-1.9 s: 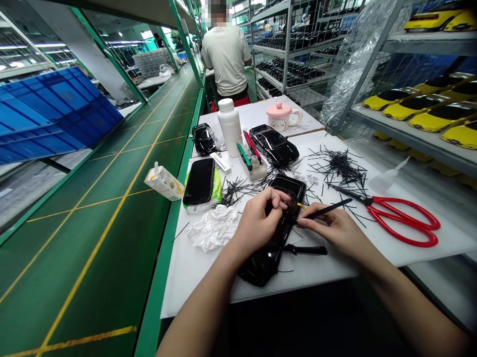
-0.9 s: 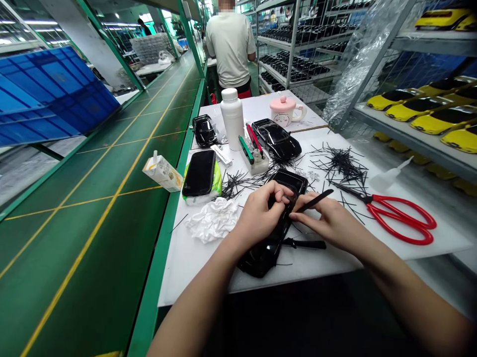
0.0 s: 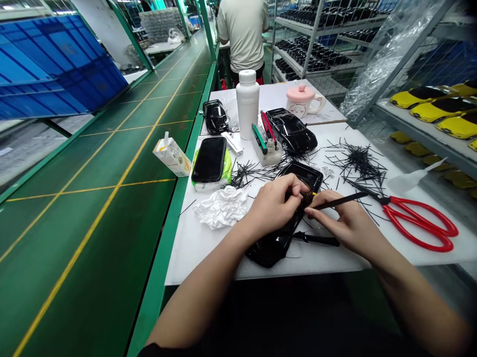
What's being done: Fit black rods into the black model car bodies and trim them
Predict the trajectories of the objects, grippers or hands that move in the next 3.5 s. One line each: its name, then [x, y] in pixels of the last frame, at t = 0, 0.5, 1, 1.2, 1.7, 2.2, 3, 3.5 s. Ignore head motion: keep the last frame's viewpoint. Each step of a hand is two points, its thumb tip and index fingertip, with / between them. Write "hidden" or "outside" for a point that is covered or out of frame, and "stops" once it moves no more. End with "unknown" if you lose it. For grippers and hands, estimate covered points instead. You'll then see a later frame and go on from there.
black model car body: [285, 215] [283, 216] [285, 215] [285, 216] [281, 220] [275, 224] [282, 218] [282, 219]
black tweezers: [337, 202] [355, 191] [338, 194] [361, 187] [348, 209] [348, 209] [348, 209] hidden
left hand: [296, 198]/[294, 198] [297, 197]/[294, 199] [297, 196]/[293, 195] [295, 196]/[293, 193] [293, 195]/[291, 190] [291, 201]/[295, 199] [288, 193]/[297, 192] [289, 192]/[298, 191]
right hand: [308, 210]/[308, 213] [318, 205]/[321, 208] [307, 206]/[309, 210] [324, 197]/[329, 203] [330, 190]/[344, 194] [261, 129]/[269, 136] [348, 177]/[350, 189] [330, 187]/[333, 199]

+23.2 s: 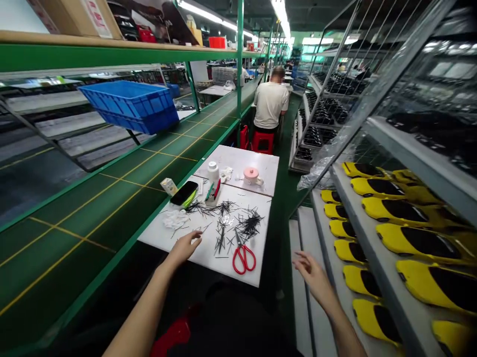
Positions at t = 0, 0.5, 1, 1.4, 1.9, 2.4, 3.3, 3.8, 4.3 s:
crumpled white tissue: [175, 219] [175, 220] [170, 208] [172, 197] [181, 194] [177, 200] [177, 222] [187, 222] [168, 204]
translucent glue bottle with nozzle: [251, 241] [245, 240] [201, 207] [172, 195] [185, 200] [182, 201] [173, 204] [171, 209] [180, 204]
left hand: [202, 239]/[202, 235] [173, 220]/[168, 215] [168, 204]/[170, 202] [166, 195]/[168, 190] [178, 203]/[181, 202] [161, 201]/[149, 206] [172, 205]/[165, 205] [165, 213]/[157, 208] [153, 192]/[147, 190]
right hand: [294, 258]/[294, 254] [248, 238]/[250, 239] [207, 212]/[217, 211] [182, 207]/[186, 202] [194, 212]/[195, 206] [196, 215]/[195, 207] [197, 224]/[184, 211] [196, 225]/[179, 221] [208, 225]/[196, 210]

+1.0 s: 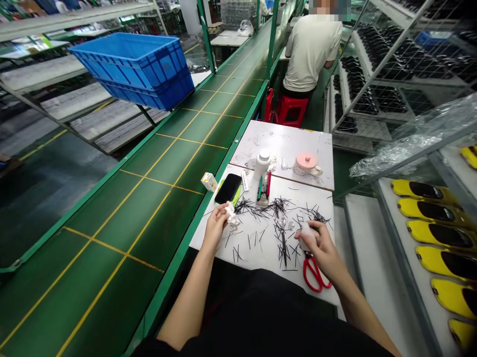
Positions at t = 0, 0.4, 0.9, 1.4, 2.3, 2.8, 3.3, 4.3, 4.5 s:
crumpled white tissue: [231, 215] [276, 230] [296, 227] [300, 243] [328, 297] [338, 294] [245, 222] [199, 220] [206, 219]
translucent glue bottle with nozzle: [308, 236] [332, 261] [382, 285] [434, 324] outside outside hidden [327, 250] [331, 252]
left hand: [230, 211]/[228, 206] [271, 230]/[263, 215] [304, 250]/[311, 249] [287, 257]/[288, 283] [338, 283]/[319, 281] [320, 295]/[317, 297] [241, 219]/[235, 219] [226, 216]/[224, 216] [259, 231]/[257, 229]
right hand: [303, 233]/[304, 225] [308, 254]/[303, 240] [342, 271]/[333, 255] [371, 292]/[366, 275] [385, 315]/[397, 318] [399, 328]/[383, 336] [436, 337]/outside [321, 244]/[324, 242] [328, 250]/[332, 248]

